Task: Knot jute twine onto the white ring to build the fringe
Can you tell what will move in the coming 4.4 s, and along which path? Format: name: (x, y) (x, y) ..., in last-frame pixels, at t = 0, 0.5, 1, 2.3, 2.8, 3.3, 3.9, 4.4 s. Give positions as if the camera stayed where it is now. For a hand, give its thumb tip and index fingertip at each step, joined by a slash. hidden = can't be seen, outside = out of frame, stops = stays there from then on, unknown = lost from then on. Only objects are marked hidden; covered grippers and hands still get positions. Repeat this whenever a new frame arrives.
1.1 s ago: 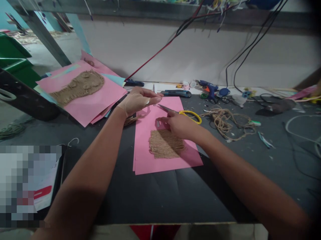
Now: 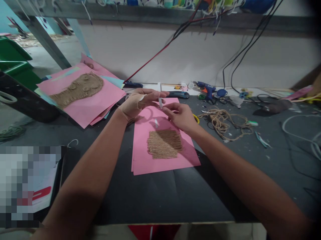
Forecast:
white tape ring with loose strip: (160, 96) (163, 94) (162, 100) (164, 98) (165, 98) (166, 97) (168, 99) (168, 100)
left hand: (162, 93)/(167, 98) (163, 93)/(171, 94) (167, 99)/(173, 94) (173, 107)/(176, 102) (175, 108)/(177, 103) (176, 108)/(178, 105) (179, 114)/(179, 112) (179, 115)/(178, 114)
right hand: (161, 108)/(162, 109) (162, 107)/(169, 107) (165, 121)/(169, 119) (169, 126)/(169, 123) (169, 125)/(171, 123) (168, 124)/(170, 121) (167, 118)/(167, 119) (167, 118)/(167, 116)

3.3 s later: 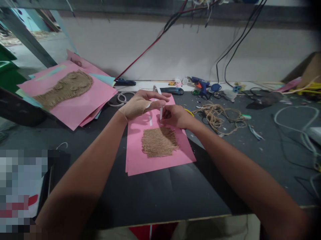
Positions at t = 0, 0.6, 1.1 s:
left hand: (168, 105)/(171, 101) (171, 111)/(173, 108) (172, 112)/(171, 111)
right hand: (163, 122)/(164, 118) (162, 116)/(161, 117) (162, 115)/(162, 114)

